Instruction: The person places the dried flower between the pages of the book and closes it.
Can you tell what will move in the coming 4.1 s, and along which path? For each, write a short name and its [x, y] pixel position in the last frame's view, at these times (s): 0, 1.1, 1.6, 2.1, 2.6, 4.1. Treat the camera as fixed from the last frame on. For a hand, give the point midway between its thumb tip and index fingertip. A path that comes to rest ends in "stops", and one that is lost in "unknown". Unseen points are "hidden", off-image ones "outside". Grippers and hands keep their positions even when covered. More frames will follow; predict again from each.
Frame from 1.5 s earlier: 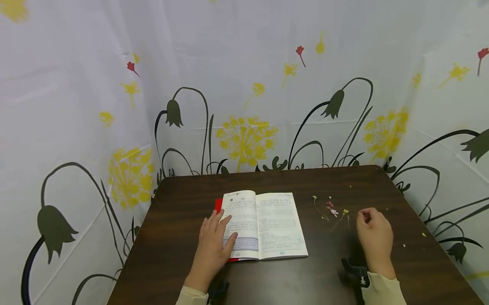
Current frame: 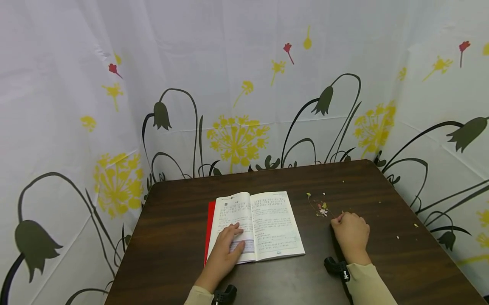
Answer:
yellow dried flower with long stem: hidden [308, 196] [256, 204] [253, 212] stops
left hand: [235, 235] [242, 243] stops
right hand: [326, 223] [301, 213] [251, 218] [249, 222] [257, 229] [282, 237]

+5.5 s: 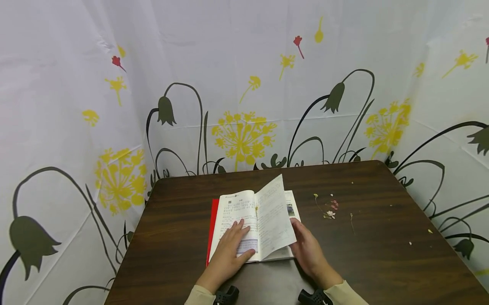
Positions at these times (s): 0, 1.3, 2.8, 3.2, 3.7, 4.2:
left hand: [243, 238] [228, 226] [247, 241] stops
right hand: [277, 220] [247, 257] [249, 258] [269, 241] [318, 216] [317, 216]

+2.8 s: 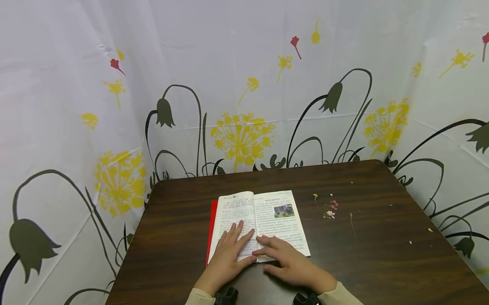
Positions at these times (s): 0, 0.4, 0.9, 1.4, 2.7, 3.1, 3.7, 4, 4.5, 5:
small yellow-green dried sprig: [325, 217] [325, 217] [325, 217] [325, 217] [323, 220] [322, 221] [316, 221] [308, 219] [277, 218] hidden
right hand: [249, 259] [268, 241] [317, 216] [317, 216] [317, 222] [316, 223] [311, 223] [301, 220] [270, 221] [257, 224]

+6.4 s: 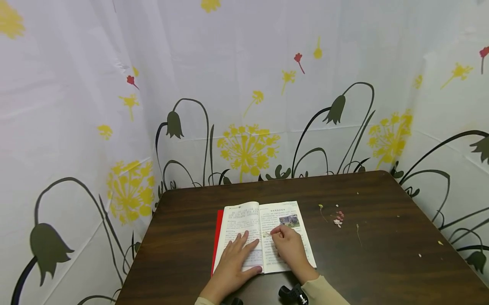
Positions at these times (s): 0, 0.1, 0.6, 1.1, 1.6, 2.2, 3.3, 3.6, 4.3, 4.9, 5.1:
left hand: [251, 252] [251, 251] [251, 252] [251, 253] [251, 252] [251, 252] [251, 252] [251, 252] [251, 252] [245, 246] [240, 244]
right hand: [262, 234] [262, 235] [259, 237] [268, 239] [292, 252] [293, 251] [291, 230] [290, 240] [285, 229] [262, 254] [261, 255]

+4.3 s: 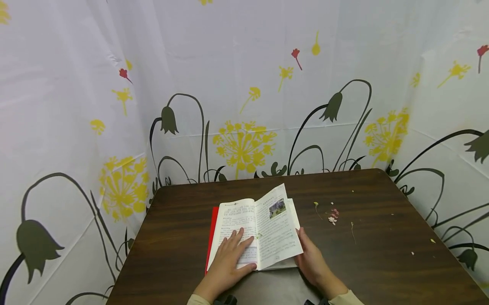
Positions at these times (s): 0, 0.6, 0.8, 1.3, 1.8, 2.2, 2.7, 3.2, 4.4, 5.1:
left hand: [246, 249] [240, 244] [235, 241] [231, 242] [221, 234] [220, 235] [248, 248] [251, 254] [252, 255] unknown
right hand: [280, 226] [257, 251] [256, 252] [251, 263] [250, 270] [249, 272] [251, 271] [261, 263] [326, 217] [321, 221]

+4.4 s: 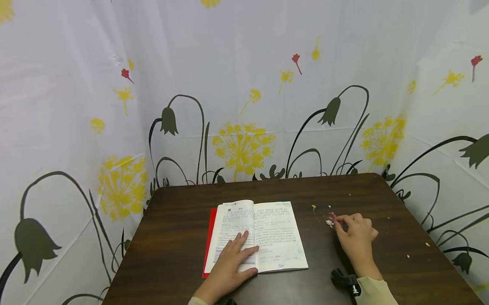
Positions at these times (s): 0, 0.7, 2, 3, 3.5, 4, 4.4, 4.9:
pale pink dried flower: [329, 223] [328, 224] [328, 218] [265, 239] [262, 239] stops
right hand: [324, 220] [319, 223] [320, 219] [257, 237] [255, 238] [262, 243] [277, 249] [283, 250]

